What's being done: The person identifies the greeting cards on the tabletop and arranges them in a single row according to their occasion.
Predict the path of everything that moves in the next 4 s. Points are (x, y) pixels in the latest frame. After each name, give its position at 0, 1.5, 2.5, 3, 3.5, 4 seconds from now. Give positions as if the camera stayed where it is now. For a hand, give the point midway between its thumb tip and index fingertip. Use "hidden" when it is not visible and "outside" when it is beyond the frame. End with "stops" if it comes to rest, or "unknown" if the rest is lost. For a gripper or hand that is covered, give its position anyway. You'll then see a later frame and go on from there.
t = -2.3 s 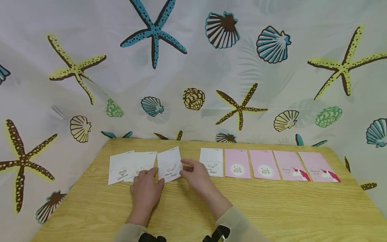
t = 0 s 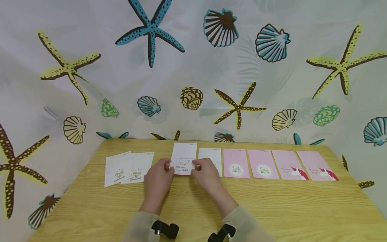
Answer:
left hand: (164, 160) (168, 162) (168, 162) (156, 158) (133, 161) (126, 165)
right hand: (183, 162) (182, 166) (182, 165) (179, 160) (163, 161) (149, 166)

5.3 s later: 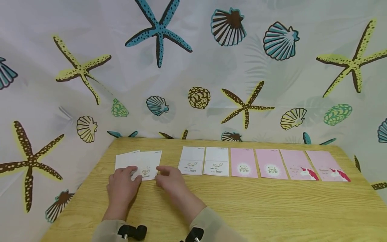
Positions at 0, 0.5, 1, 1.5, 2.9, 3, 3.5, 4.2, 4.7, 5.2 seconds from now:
white greeting card with gold diamond: (147, 165) (147, 163) (147, 163) (157, 155) (165, 158) stops
left hand: (134, 168) (134, 168) (133, 166) (138, 161) (147, 160) (148, 160) (148, 160) (149, 159) (149, 159) (140, 157)
right hand: (149, 168) (146, 167) (145, 169) (154, 163) (162, 165) (162, 165) (159, 167) stops

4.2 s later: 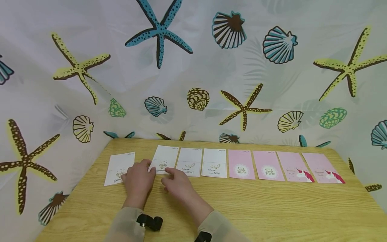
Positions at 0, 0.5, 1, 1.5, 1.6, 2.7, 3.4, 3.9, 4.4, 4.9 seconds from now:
white greeting card with gold diamond: (120, 169) (120, 169) (120, 169) (124, 167) (124, 167) (125, 169) (131, 170) (131, 170) (131, 170) (131, 167)
left hand: (146, 160) (146, 160) (138, 158) (118, 163) (114, 165) (114, 170) (118, 171) stops
right hand: (157, 168) (157, 168) (155, 167) (145, 169) (143, 171) (134, 174) (133, 175) stops

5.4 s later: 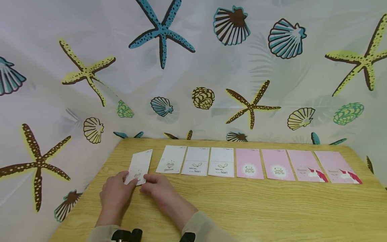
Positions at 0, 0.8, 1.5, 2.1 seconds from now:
white greeting card with gold diamond: (139, 167) (144, 159) (147, 157) (148, 158)
left hand: (128, 170) (127, 161) (128, 159) (136, 160)
right hand: (137, 176) (145, 166) stops

